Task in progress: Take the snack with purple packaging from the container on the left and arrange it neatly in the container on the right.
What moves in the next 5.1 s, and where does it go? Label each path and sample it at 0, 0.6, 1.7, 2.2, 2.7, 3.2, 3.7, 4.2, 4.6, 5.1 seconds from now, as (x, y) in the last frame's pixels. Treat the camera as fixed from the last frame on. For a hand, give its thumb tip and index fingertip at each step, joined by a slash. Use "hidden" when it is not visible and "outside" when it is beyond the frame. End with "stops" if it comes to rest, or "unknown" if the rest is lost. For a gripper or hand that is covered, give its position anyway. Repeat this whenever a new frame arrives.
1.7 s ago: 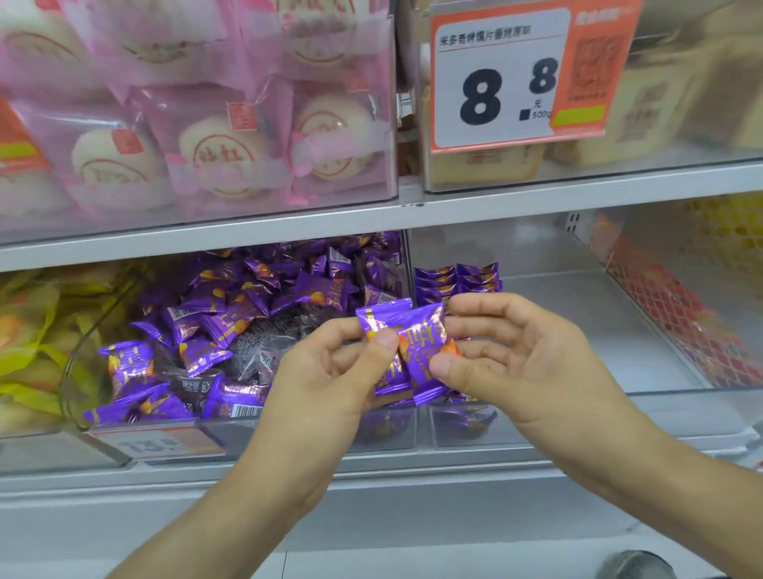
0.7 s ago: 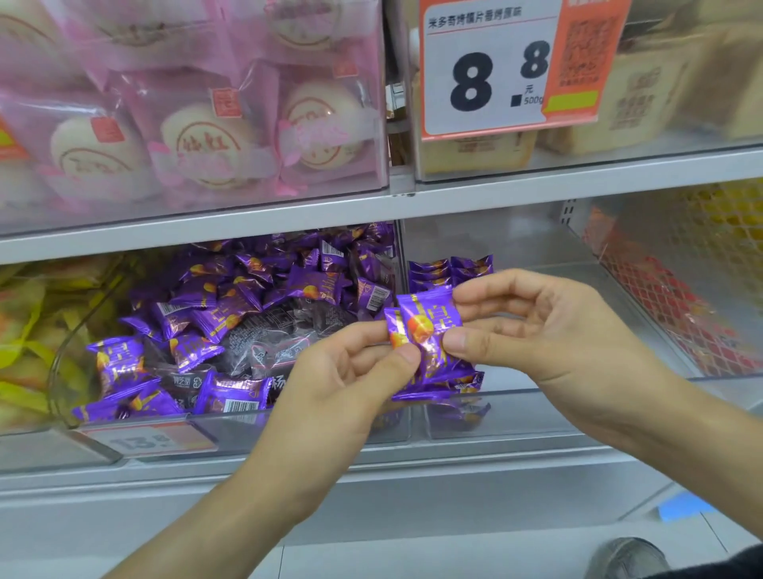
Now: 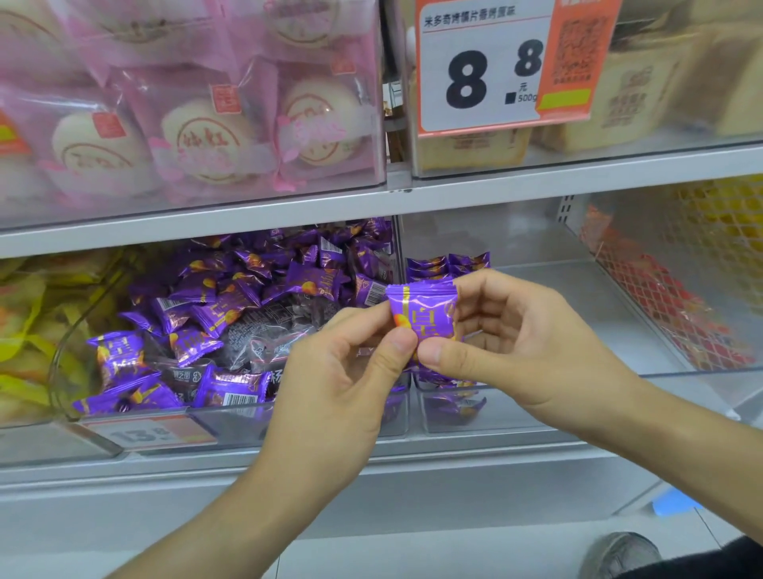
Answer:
purple snack packet: (421, 318) (512, 311) (482, 305) (485, 305) (480, 316) hidden hidden hidden hidden hidden
purple snack packet: (424, 313) (512, 311) (485, 309) (488, 307) (482, 322) hidden hidden hidden hidden hidden
purple snack packet: (232, 389) (232, 389) (232, 389) (232, 389) (232, 389) (236, 390) (239, 390) (266, 355) (336, 318) (378, 329)
purple snack packet: (371, 291) (371, 291) (371, 291) (371, 291) (371, 291) (347, 300) (325, 309) (339, 335) (435, 299) (455, 286)
left hand: (416, 330)/(437, 300) (447, 399)/(407, 304) (443, 391)/(409, 302) (443, 390)/(408, 300) (403, 368)/(400, 319) (268, 380)/(263, 329) (249, 375)/(258, 354) (271, 323)/(287, 330) (337, 333)/(341, 312) (377, 345)/(365, 283)
right hand: (412, 366)/(427, 311) (512, 325)/(509, 300) (486, 319)/(489, 296) (482, 320)/(494, 297) (468, 279)/(468, 278) (363, 301)/(349, 279) (328, 283)/(319, 286) (343, 321)/(345, 310) (428, 318)/(420, 286) (478, 293)/(452, 266)

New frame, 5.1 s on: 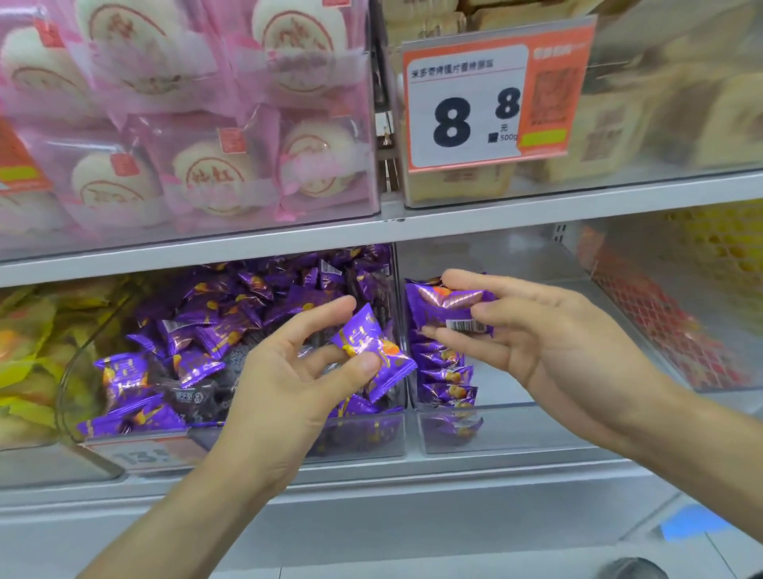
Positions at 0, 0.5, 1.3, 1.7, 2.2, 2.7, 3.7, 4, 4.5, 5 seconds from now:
purple snack packet: (373, 352) (370, 345) (361, 339) (376, 346) (393, 347) (454, 330) (487, 349) (487, 355) (486, 354) hidden
purple snack packet: (448, 308) (414, 354) (429, 339) (416, 353) (417, 365) (468, 331) (489, 351) (488, 357) (487, 357) hidden
left hand: (373, 367)/(362, 307) (404, 373)/(383, 337) (390, 370)/(370, 322) (397, 351)/(406, 337) (400, 347)/(407, 334) (433, 376)/(409, 319) (442, 413)/(405, 327) (442, 413)/(405, 327) (440, 414)/(405, 330) (272, 392)/(254, 352)
right hand: (469, 316)/(444, 290) (403, 375)/(396, 322) (429, 360)/(428, 329) (434, 369)/(430, 303) (402, 381)/(402, 326) (454, 368)/(454, 325) (485, 370)/(498, 330) (488, 371)/(501, 343) (489, 372)/(505, 346) (385, 340)/(393, 340)

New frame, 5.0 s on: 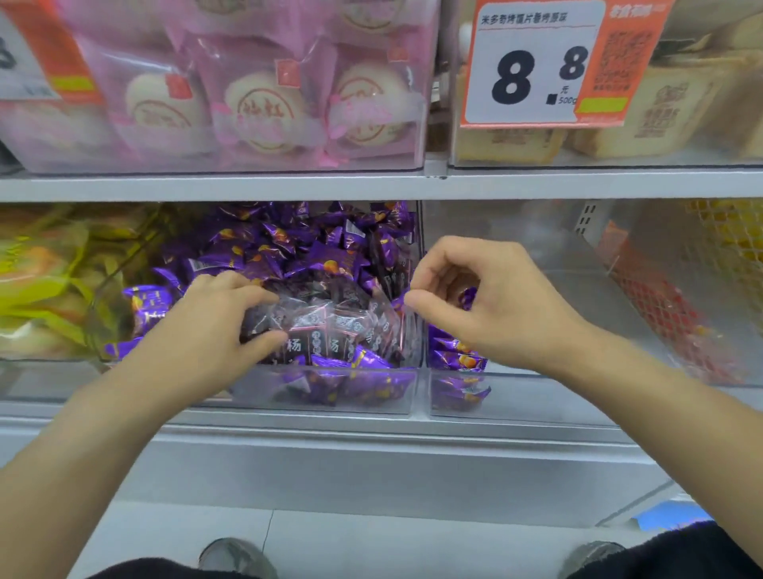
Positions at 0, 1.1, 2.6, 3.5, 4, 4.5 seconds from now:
purple snack packet: hidden (118, 316) (419, 322) (513, 288) (509, 346) (507, 351)
purple snack packet: hidden (205, 306) (455, 344) (523, 288) (513, 352) (510, 357)
left hand: (292, 338)/(277, 299) (85, 292)/(105, 304) (428, 331)/(450, 322) (467, 364)/(440, 284) (462, 382)/(428, 282) (450, 381)/(421, 328)
right hand: (411, 297)/(419, 298) (207, 320)/(209, 290) (443, 374)/(433, 314) (517, 320)/(515, 279) (519, 372)/(511, 341) (508, 368)/(514, 338)

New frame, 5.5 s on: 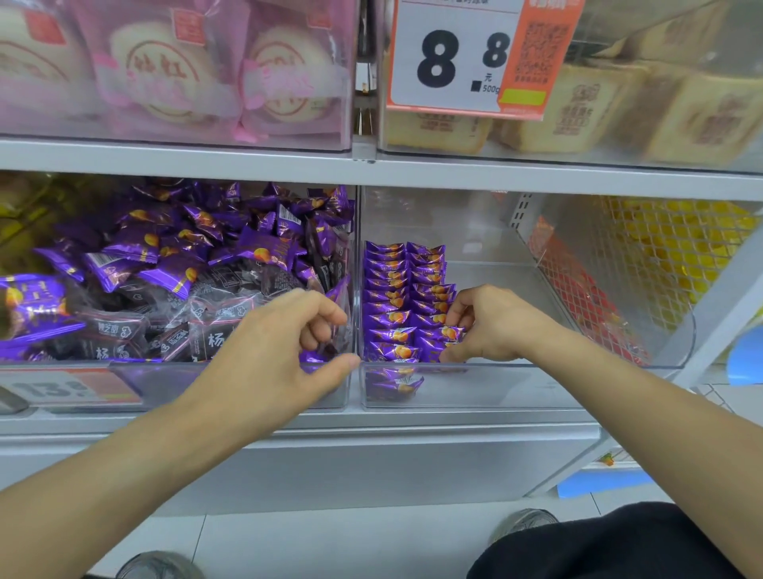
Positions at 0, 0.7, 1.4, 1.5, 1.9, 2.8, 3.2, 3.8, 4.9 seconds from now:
purple snack packet: (262, 249) (266, 255) (224, 257) (222, 281) (267, 307) (321, 319) (317, 302) (350, 313) (456, 316)
purple snack packet: hidden (311, 237) (290, 255) (281, 270) (330, 280) (373, 298) (380, 264) (366, 304) (459, 314)
left hand: (356, 365)/(345, 327) (266, 264)/(265, 231) (238, 263)/(229, 258) (246, 294)/(244, 281) (293, 329)/(293, 306) (357, 309)/(374, 315) (346, 315)/(363, 285) (338, 283)/(370, 315) (381, 372)/(354, 307)
right hand: (441, 358)/(449, 328) (319, 251)/(322, 236) (315, 259)/(295, 242) (312, 277)/(285, 252) (356, 296)/(346, 263) (363, 322)/(364, 275) (378, 300)/(387, 287) (386, 321)/(386, 291) (471, 320)/(459, 300)

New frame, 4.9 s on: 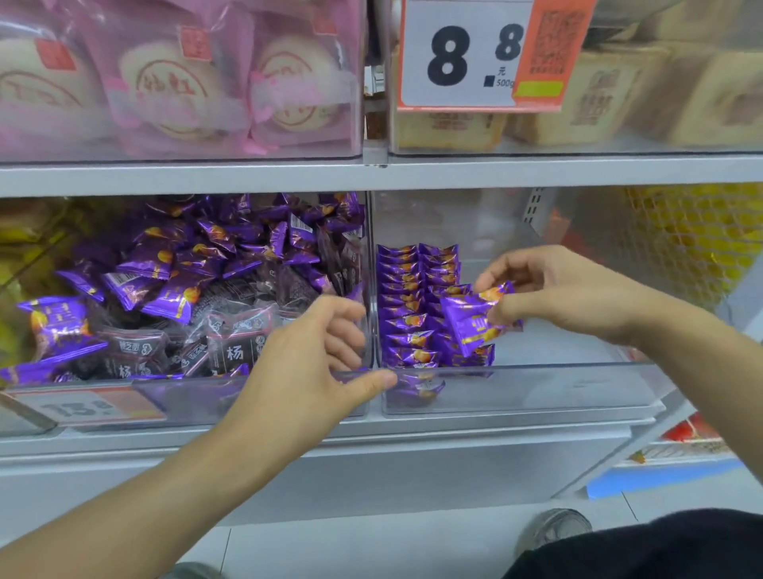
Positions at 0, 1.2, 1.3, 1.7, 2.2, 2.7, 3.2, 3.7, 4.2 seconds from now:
purple snack packet: (476, 318) (473, 385) (472, 385) (469, 384) (469, 384) hidden hidden hidden hidden
purple snack packet: (479, 315) (474, 391) (474, 391) (471, 392) (471, 392) hidden hidden hidden hidden
purple snack packet: (175, 297) (175, 297) (175, 297) (175, 297) (168, 295) (161, 293) (125, 295) (226, 326) (320, 339)
purple snack packet: hidden hidden hidden hidden hidden hidden (235, 265) (323, 296) (392, 309)
left hand: (402, 379)/(371, 313) (396, 377)/(370, 334) (395, 379)/(369, 336) (390, 378)/(370, 333) (270, 320)/(267, 297) (169, 326)/(152, 276) (138, 302)/(127, 276) (235, 346)/(239, 316) (315, 328)/(336, 323)
right hand: (491, 321)/(478, 301) (477, 376)/(489, 361) (478, 372)/(489, 340) (480, 385)/(489, 347) (428, 279)/(446, 272) (215, 268)/(207, 252) (249, 252)/(245, 257) (353, 271)/(339, 279) (396, 276)/(380, 288)

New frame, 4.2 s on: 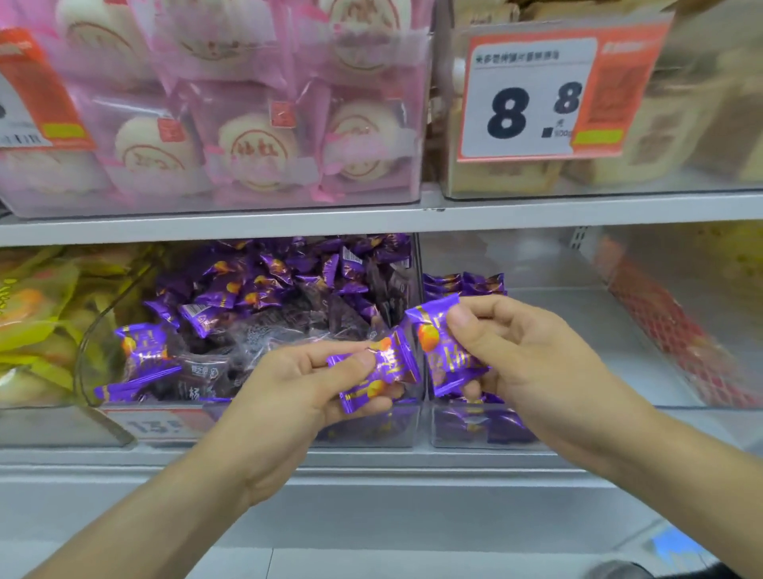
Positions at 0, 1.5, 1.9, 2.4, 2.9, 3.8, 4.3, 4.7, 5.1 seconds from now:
purple snack packet: (374, 371) (447, 373) (554, 273) (529, 289) (528, 281) (522, 282) stops
purple snack packet: (446, 345) (453, 368) (557, 272) (531, 291) (529, 285) (524, 287) (521, 294) stops
left hand: (371, 362)/(389, 355) (448, 364)/(456, 339) (476, 422)/(436, 329) (461, 415)/(429, 317) (464, 415)/(432, 316) (464, 415)/(429, 316) (461, 414)/(429, 315) (333, 362)/(330, 336) (249, 334)/(235, 307)
right hand: (451, 315)/(433, 323) (449, 408)/(441, 346) (552, 294)/(556, 262) (518, 306)/(531, 281) (507, 296)/(548, 274) (515, 294)/(546, 274) (528, 276)/(552, 266) (397, 326)/(399, 325) (349, 274)/(330, 249)

